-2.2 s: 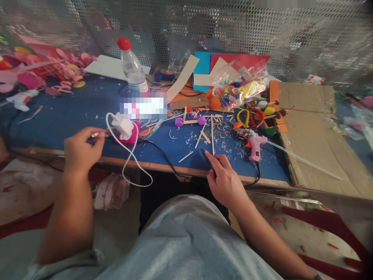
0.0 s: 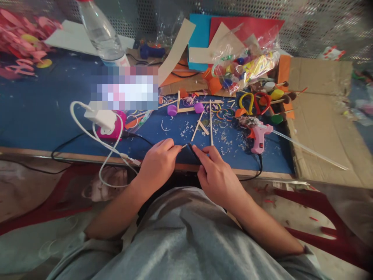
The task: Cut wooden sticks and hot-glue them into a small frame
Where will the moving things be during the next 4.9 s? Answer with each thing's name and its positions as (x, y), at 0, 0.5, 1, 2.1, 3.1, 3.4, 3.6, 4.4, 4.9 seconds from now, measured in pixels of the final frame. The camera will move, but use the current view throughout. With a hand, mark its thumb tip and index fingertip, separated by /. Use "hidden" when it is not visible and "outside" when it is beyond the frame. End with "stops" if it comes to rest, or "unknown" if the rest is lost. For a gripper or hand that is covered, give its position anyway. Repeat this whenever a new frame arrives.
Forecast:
red and black utility knife: (195, 153) (206, 156) (203, 156) (199, 156) (203, 155) (199, 157) (197, 156) (200, 156) (196, 155)
thin wooden stick: (182, 148) (189, 150) (191, 149) stops
left hand: (178, 149)/(181, 152) (187, 152)/(189, 152) (185, 152)/(191, 150) stops
right hand: (203, 166)/(191, 147) (213, 168)/(203, 147) (211, 171)/(200, 149) (207, 172)/(196, 150) (210, 169)/(202, 147) (207, 171)/(198, 149) (205, 171)/(196, 150) (207, 169)/(199, 148) (204, 170)/(193, 149)

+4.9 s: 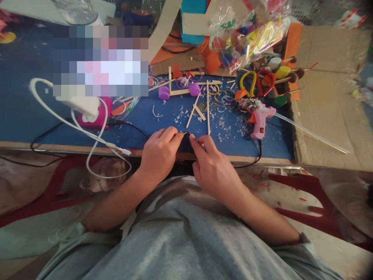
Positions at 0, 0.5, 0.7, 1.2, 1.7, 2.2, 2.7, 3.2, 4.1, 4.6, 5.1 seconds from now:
red and black utility knife: (191, 143) (191, 143) (193, 142) (192, 142) (193, 142) (193, 143) (193, 142) (186, 143) (235, 131) (226, 114) (229, 114)
thin wooden stick: (184, 135) (183, 134) (184, 134) (183, 134) (184, 134) (184, 134) (184, 134) (184, 135) (183, 138) (190, 124) (212, 136)
left hand: (178, 138)/(183, 137) (177, 138)/(182, 138) (178, 138)/(182, 137) (178, 138)/(182, 137) (177, 138)/(182, 137) (177, 138)/(182, 137) (178, 138)/(182, 138) (179, 139)/(182, 139) (181, 140)/(181, 143) (189, 128)/(184, 128) (215, 131)/(203, 133)
right hand: (199, 158)/(187, 136) (199, 158)/(188, 135) (199, 157)/(190, 134) (200, 158)/(190, 135) (200, 157)/(191, 134) (200, 158)/(190, 135) (200, 157)/(190, 135) (194, 157)/(184, 137) (233, 137)/(225, 115) (234, 132)/(218, 119) (203, 143)/(216, 116)

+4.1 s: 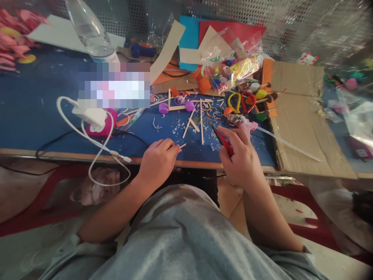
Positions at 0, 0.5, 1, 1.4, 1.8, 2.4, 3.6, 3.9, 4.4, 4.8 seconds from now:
red and black utility knife: (224, 142) (216, 128) (218, 127) (222, 127) (209, 77) (194, 76) (190, 84) (187, 85) (187, 86) (184, 89)
thin wooden stick: (181, 147) (186, 135) (205, 146) (210, 136) (196, 90) (182, 91) (183, 97) (182, 97) (181, 98) (178, 99)
wooden frame with purple wheels: (177, 107) (177, 107) (177, 107) (177, 107) (177, 107) (180, 107) (186, 113) (186, 114) (186, 114) (182, 114)
left hand: (179, 149)/(179, 152) (186, 138)/(181, 139) (207, 141)/(197, 143) (212, 142)/(197, 139) (171, 108)/(166, 99) (174, 113)/(172, 108) (185, 117)/(180, 110) (185, 118)/(179, 110) (185, 121)/(180, 110) (183, 122)/(180, 109)
right hand: (223, 146)/(216, 128) (224, 142)/(210, 131) (198, 152)/(208, 129) (204, 148)/(209, 129) (200, 93)/(198, 92) (188, 89)/(187, 86) (182, 97)/(185, 94) (182, 98)/(183, 96) (182, 100)/(182, 97) (180, 104)/(178, 100)

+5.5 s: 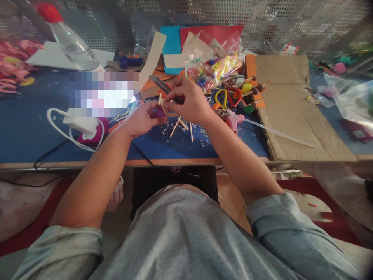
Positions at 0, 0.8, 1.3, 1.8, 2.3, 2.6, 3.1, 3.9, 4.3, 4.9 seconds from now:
red and black utility knife: (166, 89) (176, 88) (171, 92) (171, 93) (178, 82) (178, 83) (178, 87) (179, 91) (180, 90) (181, 83)
thin wooden stick: (164, 102) (164, 100) (161, 102) (162, 102) (168, 98) (167, 97) (168, 96) (175, 94) hidden hidden
thin wooden stick: (175, 127) (175, 127) (175, 127) (175, 127) (175, 127) (175, 127) (175, 127) (177, 122) (175, 115) (172, 101)
wooden frame with purple wheels: (171, 115) (161, 113) (163, 115) (164, 115) (160, 111) (158, 110) (157, 110) (152, 111) stops
left hand: (168, 121)/(167, 112) (153, 115)/(155, 109) (156, 113)/(157, 111) (158, 114)/(158, 112) (155, 115)/(154, 112) (154, 115)/(150, 108) (150, 117)/(141, 96) (175, 133)/(171, 123) unknown
right hand: (165, 104)/(165, 102) (171, 100)/(172, 97) (168, 103)/(167, 101) (167, 105)/(168, 103) (173, 95)/(174, 95) (173, 96)/(175, 95) (172, 97)/(174, 97) (182, 95)/(184, 103) (182, 90)/(185, 102) unknown

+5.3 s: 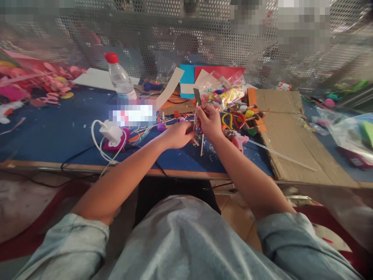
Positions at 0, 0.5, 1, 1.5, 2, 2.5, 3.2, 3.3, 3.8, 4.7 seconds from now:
red and black utility knife: (199, 103) (201, 102) (199, 100) (197, 123) (213, 134) (202, 162) (203, 164) (203, 164) (201, 164) (200, 162)
thin wooden stick: hidden (198, 116) (201, 125) (203, 134) (206, 141) stops
thin wooden stick: (195, 122) (194, 120) (194, 120) (179, 146) (181, 152) (181, 153) (183, 156) stops
left hand: (195, 132)/(193, 135) (205, 125)/(196, 131) (205, 118)/(197, 129) (182, 156)/(181, 148) (179, 153)/(181, 150) (179, 154)/(181, 156) (176, 158)/(182, 158) stops
right hand: (196, 104)/(198, 113) (199, 101)/(198, 110) (196, 104)/(196, 112) (198, 131)/(203, 133) (212, 140)/(204, 129) (207, 168)/(196, 153) (207, 171)/(200, 156) stops

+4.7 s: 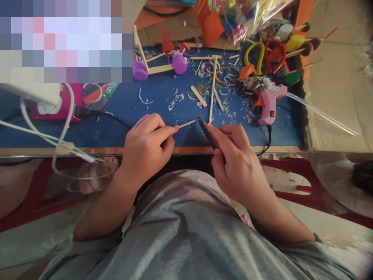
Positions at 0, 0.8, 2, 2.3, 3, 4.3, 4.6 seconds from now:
red and black utility knife: (208, 135) (206, 135) (204, 136) (204, 135) (204, 135) (211, 138) (225, 90)
thin wooden stick: (180, 127) (180, 127) (180, 128) (180, 128) (180, 128) (179, 127) (173, 123)
left hand: (169, 129)/(178, 131) (168, 129)/(179, 131) (168, 131)/(179, 130) (168, 130)/(178, 131) (168, 131)/(178, 131) (167, 131)/(178, 129) (165, 127)/(174, 115)
right hand: (219, 151)/(204, 125) (216, 151)/(202, 127) (212, 153)/(197, 128) (213, 152)/(199, 127) (212, 151)/(200, 126) (215, 144)/(206, 115) (224, 106)/(224, 95)

